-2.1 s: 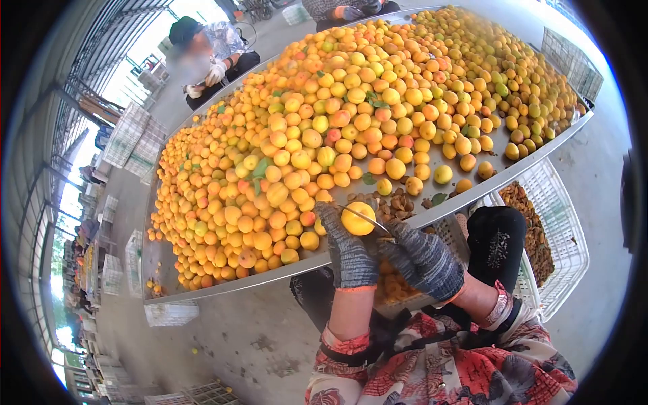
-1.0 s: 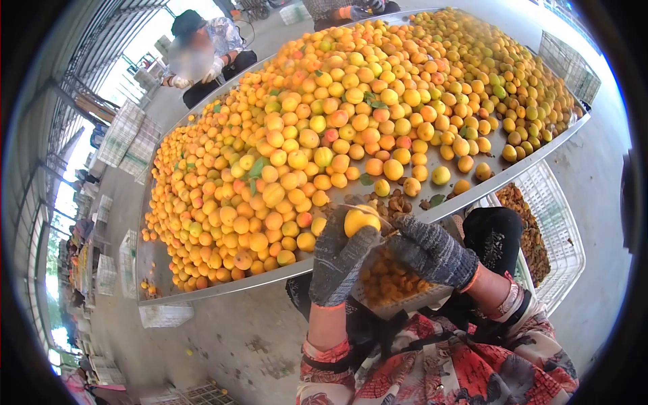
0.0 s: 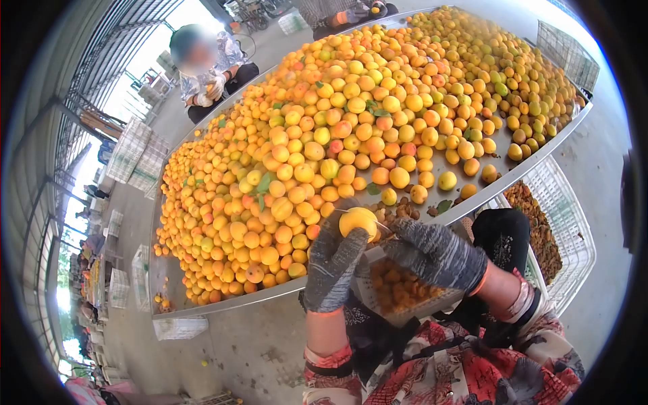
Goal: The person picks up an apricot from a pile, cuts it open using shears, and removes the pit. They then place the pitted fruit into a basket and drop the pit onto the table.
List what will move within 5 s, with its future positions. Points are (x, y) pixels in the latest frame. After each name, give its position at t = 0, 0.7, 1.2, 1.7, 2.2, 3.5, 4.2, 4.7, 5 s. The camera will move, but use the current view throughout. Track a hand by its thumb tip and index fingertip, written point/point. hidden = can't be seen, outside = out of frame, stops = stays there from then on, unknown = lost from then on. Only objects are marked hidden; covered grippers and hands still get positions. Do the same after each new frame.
curved-blade cutting and pitting tool: (391, 231) (389, 229) (386, 239) (383, 246) (383, 239) (386, 243) (387, 238) (417, 219) (423, 222)
yellow apricot: (358, 224) (362, 222) (363, 228) (364, 234) (362, 226) (351, 222) (383, 252) (393, 234) (403, 235)
left hand: (354, 226)/(355, 216) (356, 228)/(357, 219) (366, 229)/(364, 214) (368, 243)/(362, 227) (347, 225)/(362, 222) (349, 225)/(352, 222) (362, 244)/(374, 236) (344, 243)/(366, 228) (363, 257)/(377, 251)
right hand: (405, 260)/(390, 240) (401, 262)/(384, 237) (401, 268)/(378, 242) (392, 276)/(378, 261) (387, 260)/(382, 241) (391, 261)/(383, 250) (382, 274)/(373, 231) (409, 247)/(398, 227) (416, 249)/(406, 222)

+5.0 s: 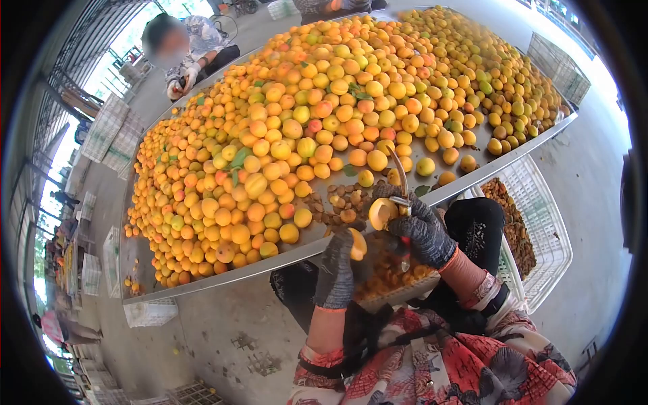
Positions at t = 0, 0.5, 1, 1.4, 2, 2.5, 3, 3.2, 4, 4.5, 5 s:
curved-blade cutting and pitting tool: (403, 200) (384, 210) (435, 172) (434, 158) (414, 192) (390, 193) (404, 193) (371, 230) (384, 154) (377, 158) (367, 189)
yellow apricot: (382, 214) (373, 221) (364, 229) (371, 233) (376, 234) (352, 219) (352, 220) (350, 214) hidden hidden hidden
yellow-orange apricot: (377, 160) (377, 160) (377, 160) (377, 160) (377, 160) (377, 160) (377, 160) (377, 160) (375, 158) (368, 166) (341, 199)
left hand: (340, 235)/(354, 230) (355, 220)/(362, 217) (354, 221)/(356, 217) (364, 234)/(357, 222) (362, 207)/(375, 199) (329, 204)/(346, 198) (330, 210)/(348, 202) (334, 210)/(343, 204) (368, 263)/(367, 249) (352, 221)/(356, 210) (344, 215)/(331, 200)
right hand: (395, 228)/(385, 201) (377, 231)/(367, 201) (410, 173)/(403, 159) (417, 158)/(405, 144) (396, 191)/(386, 170) (369, 205)/(362, 184) (377, 215)/(371, 199) (372, 236)/(350, 218) (379, 170)/(377, 154) (376, 179)/(369, 154) (355, 211)/(345, 172)

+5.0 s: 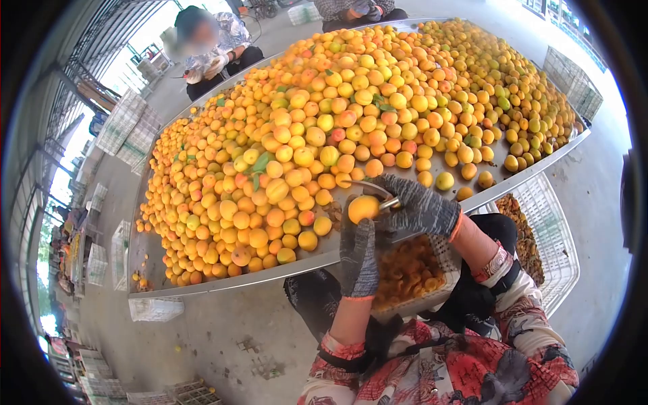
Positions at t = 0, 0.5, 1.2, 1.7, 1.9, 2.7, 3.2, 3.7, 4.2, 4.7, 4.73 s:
curved-blade cutting and pitting tool: (391, 201) (392, 202) (369, 229) (359, 218) (360, 226) (376, 220) (383, 220) (390, 220) (399, 219) (404, 226) (405, 225)
yellow-orange apricot: (363, 210) (326, 226) (342, 226) (332, 231) (326, 222) (331, 232) (344, 226) (352, 229) (365, 238) (376, 240) (376, 239)
left hand: (367, 226)/(354, 210) (305, 236)/(334, 220) (364, 243)/(346, 223) (344, 237)/(335, 216) (335, 227)/(332, 214) (341, 227)/(338, 210) (366, 220)/(349, 205) (362, 223)/(362, 218) (347, 226)/(367, 218) (353, 230)/(367, 221) (353, 229)/(366, 221)
right hand: (379, 223)/(370, 183) (399, 225)/(393, 203) (376, 255)/(371, 229) (385, 247)/(370, 229) (368, 254)/(360, 233) (389, 245)/(380, 230) (385, 242)/(375, 227) (395, 256)/(386, 236) (395, 246)/(388, 213) (382, 254)/(385, 224) (383, 253)/(387, 224)

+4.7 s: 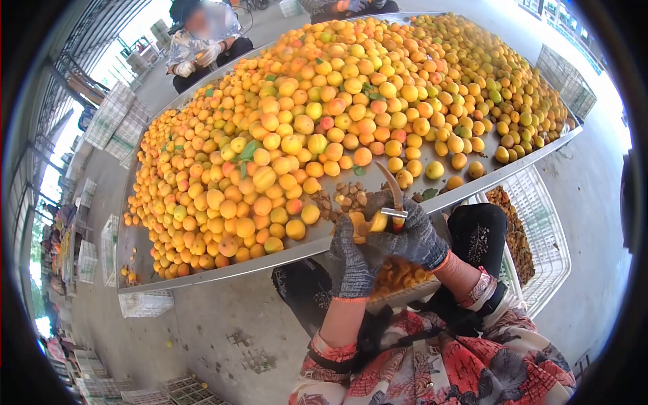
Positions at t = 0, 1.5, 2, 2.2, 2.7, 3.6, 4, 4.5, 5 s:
curved-blade cutting and pitting tool: (395, 212) (415, 209) (430, 194) (431, 197) (409, 149) (414, 166) (370, 236) (396, 222) (362, 150)
yellow-orange apricot: (366, 225) (375, 233) (372, 229) (371, 230) (376, 231) (361, 222) (362, 224) (363, 228) hidden
left hand: (341, 216)/(355, 208) (371, 222)/(361, 211) (344, 211)/(356, 208) (345, 215)/(359, 209) (381, 232)/(364, 207) (340, 206)/(353, 203) (344, 209)/(360, 209) (342, 214)/(359, 213) (377, 260)/(378, 243)
right hand: (372, 240)/(376, 210) (390, 211)/(388, 187) (388, 200)/(393, 176) (393, 202)/(392, 180) (398, 154)/(390, 148) (404, 176)/(384, 157) (373, 249)/(356, 222) (382, 233)/(381, 218) (367, 165)/(359, 146)

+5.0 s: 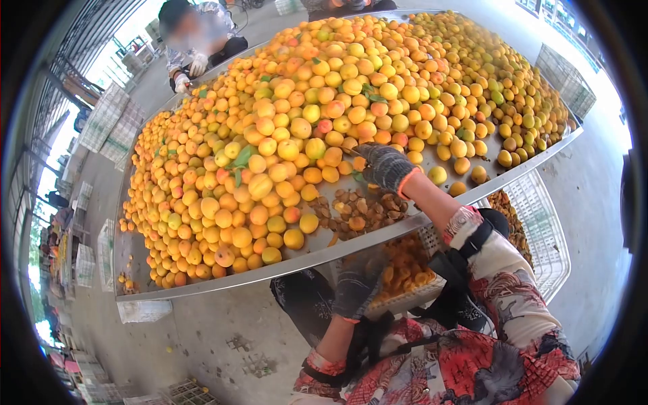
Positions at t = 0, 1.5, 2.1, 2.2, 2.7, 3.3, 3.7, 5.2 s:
curved-blade cutting and pitting tool: (362, 155) (386, 223) (365, 239) (365, 237) (367, 230) (371, 237) (366, 233) (428, 224)
pinkish-orange apricot: (358, 163) (332, 224) (335, 226) (336, 226) (348, 234) (352, 227) (354, 225) (345, 243)
left hand: (379, 270)/(379, 253) (324, 232)/(332, 210) (330, 237)/(341, 211) (327, 238)/(342, 211) (345, 238)/(343, 222) (335, 232)/(348, 215) (349, 225)/(353, 217) (326, 240)/(341, 226)
right hand: (367, 171)/(359, 150) (396, 255)/(384, 228) (366, 262)/(364, 233) (366, 261)/(364, 234) (387, 266)/(369, 250) (378, 266)/(368, 240) (373, 262)/(366, 240) (429, 218)/(414, 217)

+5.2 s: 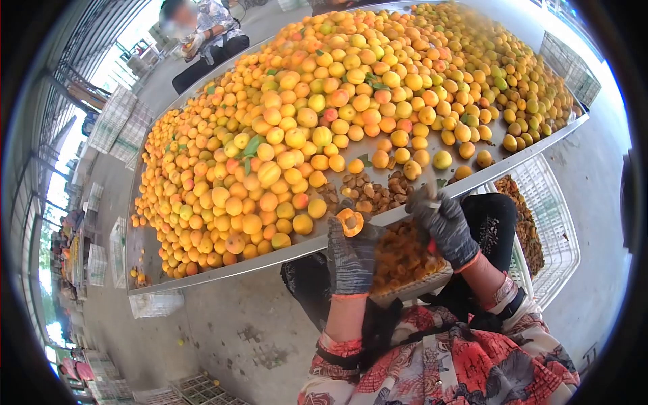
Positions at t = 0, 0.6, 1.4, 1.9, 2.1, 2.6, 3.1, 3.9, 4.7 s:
curved-blade cutting and pitting tool: (432, 204) (433, 155) (422, 137) (387, 228) (401, 185) (379, 145) (366, 190) (354, 228) (344, 227)
pinkish-orange apricot: (350, 222) (377, 234) (373, 228) (360, 235) (381, 257) hidden hidden hidden hidden
golden apricot: (381, 159) (381, 159) (381, 159) (381, 159) (381, 159) (372, 157) (330, 210) (322, 225) (313, 217)
left hand: (332, 221)/(347, 208) (361, 215)/(374, 203) (354, 203)/(366, 203) (350, 223)/(361, 220) (369, 246)/(372, 241) (378, 249)/(379, 226) (320, 217)/(324, 202) (303, 239)/(318, 206) (316, 225)/(312, 207)
right hand: (433, 197)/(418, 196) (413, 158)/(401, 142) (406, 140)/(394, 131) (383, 240)/(372, 221) (390, 201)/(385, 186) (383, 169)/(370, 145) (365, 211)/(358, 177) (365, 262)/(355, 230) (357, 264)/(343, 234)

